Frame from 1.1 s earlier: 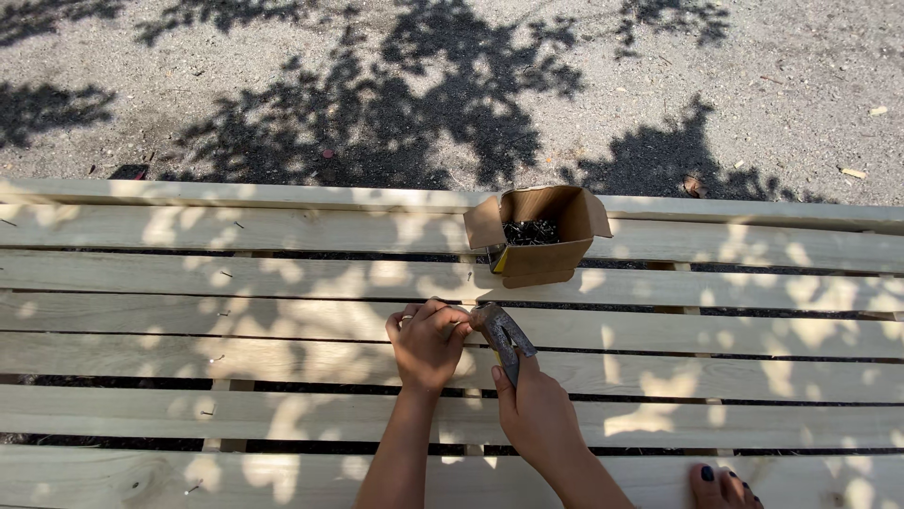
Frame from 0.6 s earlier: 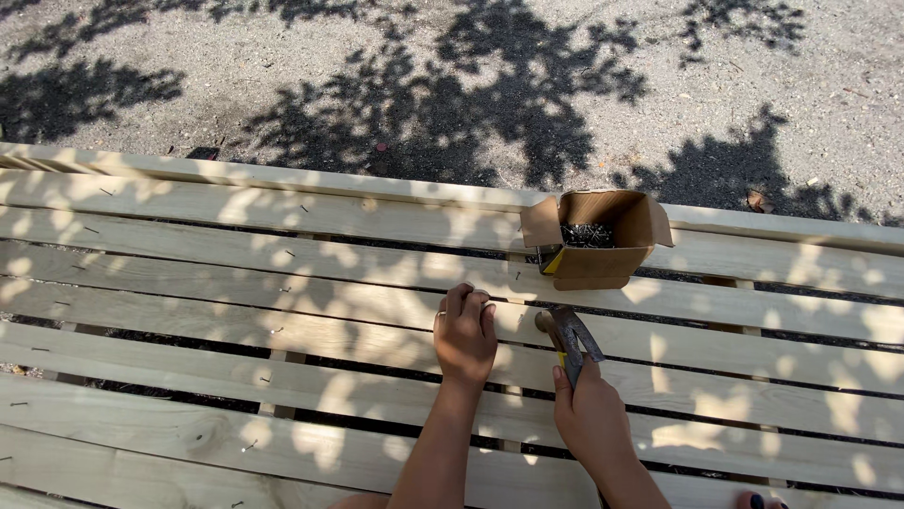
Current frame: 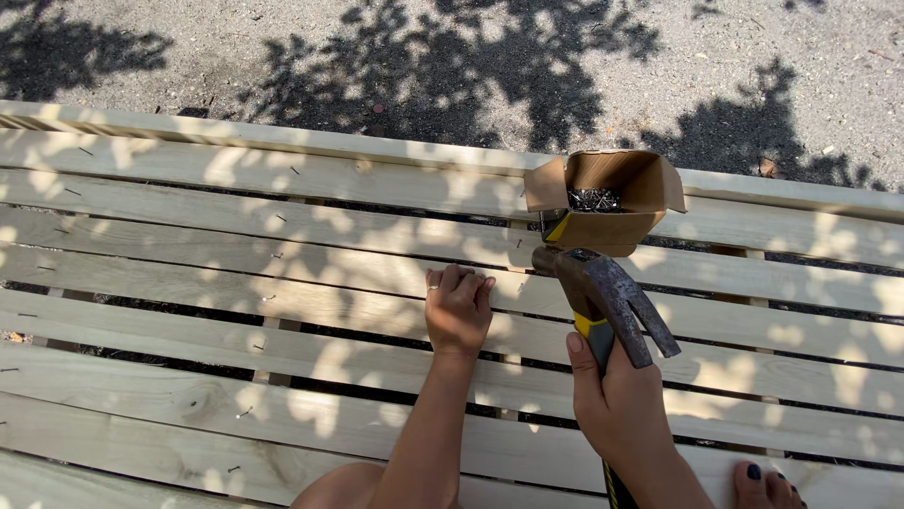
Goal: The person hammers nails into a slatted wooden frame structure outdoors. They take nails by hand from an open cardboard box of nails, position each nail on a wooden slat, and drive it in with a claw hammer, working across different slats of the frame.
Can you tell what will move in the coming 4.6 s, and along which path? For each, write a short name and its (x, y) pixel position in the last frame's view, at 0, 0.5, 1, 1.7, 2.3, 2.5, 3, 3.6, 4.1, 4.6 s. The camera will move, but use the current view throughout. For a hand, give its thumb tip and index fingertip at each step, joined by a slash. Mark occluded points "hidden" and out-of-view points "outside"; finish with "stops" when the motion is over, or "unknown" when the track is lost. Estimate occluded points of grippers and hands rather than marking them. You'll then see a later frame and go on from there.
claw hammer with yellow and black handle: (602, 344) (596, 334) (582, 332) (589, 315) (583, 329) (584, 327) (584, 323) (586, 310) (587, 312) (597, 309)
small metal nail: hidden hidden hidden hidden hidden hidden (615, 188) (495, 312) (509, 311) (466, 303)
left hand: (488, 279)/(482, 282) (487, 277)/(480, 283) (487, 276)/(480, 282) (598, 185)/(602, 176) (580, 188)/(580, 188) (580, 191)/(584, 191) (609, 189)/(608, 175) (483, 315)/(490, 295) (480, 319)/(501, 293) (465, 299)/(465, 295)
right hand: (576, 345)/(590, 325) (576, 336)/(586, 334) (563, 329)/(578, 336) (573, 315)/(586, 328) (570, 326)/(581, 330) (570, 325)/(584, 334) (573, 319)/(585, 329) (573, 308)/(584, 318) (576, 311)/(589, 319) (581, 308)/(596, 317)

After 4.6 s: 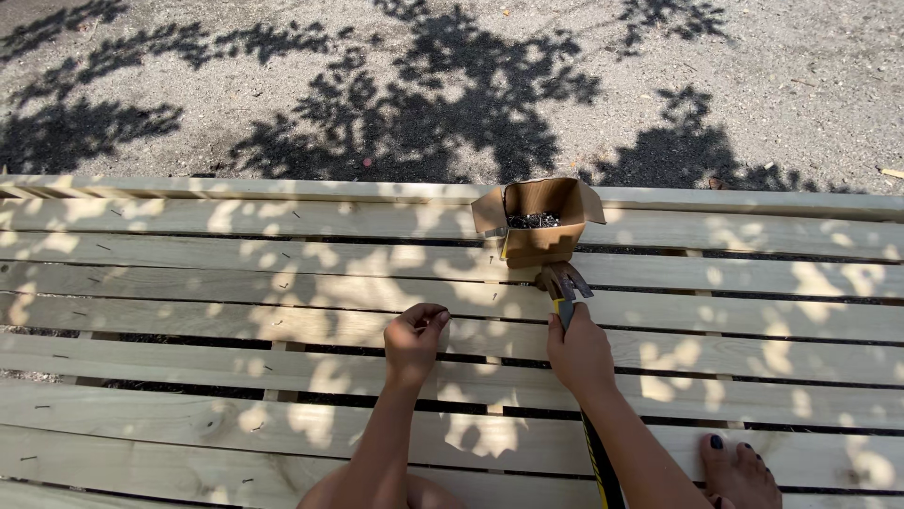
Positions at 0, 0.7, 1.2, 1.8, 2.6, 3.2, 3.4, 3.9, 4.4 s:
claw hammer with yellow and black handle: (566, 315) (564, 320) (564, 321) (563, 326) (549, 360) (561, 361) (526, 348) (535, 339) (542, 335)
small metal nail: (448, 317) (483, 333) (489, 340) (492, 339) (491, 326) (478, 311) stops
left hand: (448, 317)/(448, 313) (491, 334)/(484, 330) (493, 338)/(489, 339) (498, 346)/(493, 341) (498, 338)/(491, 329) (472, 309)/(451, 269) stops
right hand: (552, 315)/(567, 323) (550, 319)/(566, 325) (549, 320)/(564, 327) (548, 325)/(561, 329) (533, 365)/(551, 356) (544, 366)/(553, 356) (510, 352)/(532, 353) (520, 344)/(540, 337) (526, 337)/(544, 341)

